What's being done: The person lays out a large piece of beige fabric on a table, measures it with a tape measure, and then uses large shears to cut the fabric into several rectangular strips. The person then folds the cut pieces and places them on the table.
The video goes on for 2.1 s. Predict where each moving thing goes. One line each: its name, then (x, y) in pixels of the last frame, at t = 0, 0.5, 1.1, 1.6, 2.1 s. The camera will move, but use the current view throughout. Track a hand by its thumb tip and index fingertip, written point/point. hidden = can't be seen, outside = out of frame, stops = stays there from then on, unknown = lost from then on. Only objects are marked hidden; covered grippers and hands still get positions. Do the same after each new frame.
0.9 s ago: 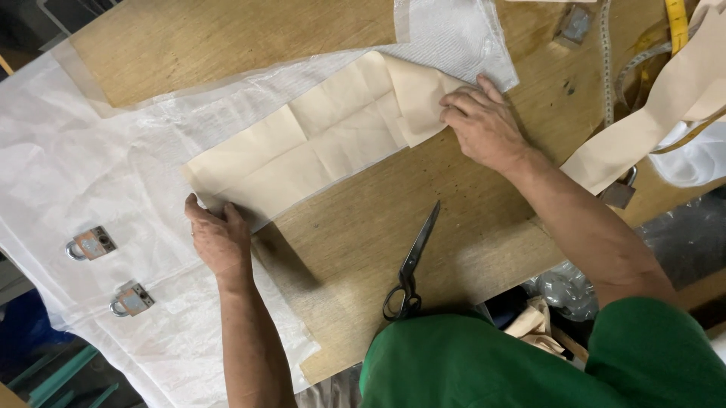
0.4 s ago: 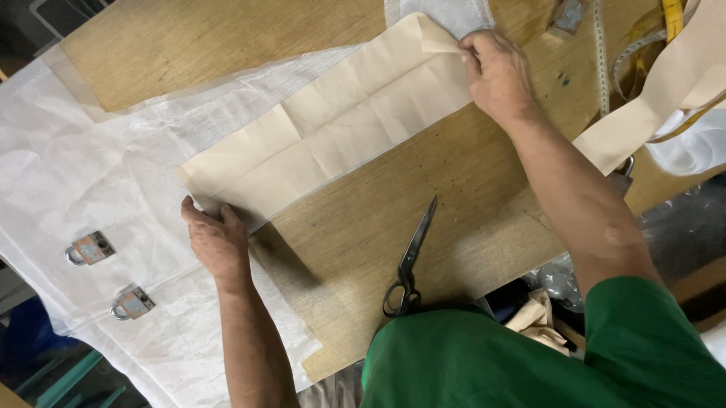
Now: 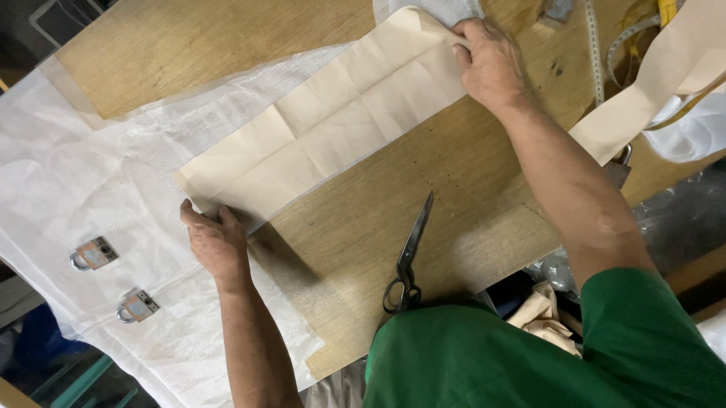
beige rectangular fabric strip: (329, 120) (346, 115) stops
large black-handled shears: (407, 257) (407, 257) (407, 257) (407, 251) (349, 309)
left hand: (219, 214)/(188, 203) (289, 246)/(274, 235) (406, 287)/(399, 278) (401, 291)/(399, 286) (379, 340)/(379, 328)
right hand: (458, 47)/(457, 33) (498, 138)/(507, 115) (484, 201)/(490, 181) (485, 200)/(490, 180) (462, 205)/(466, 187)

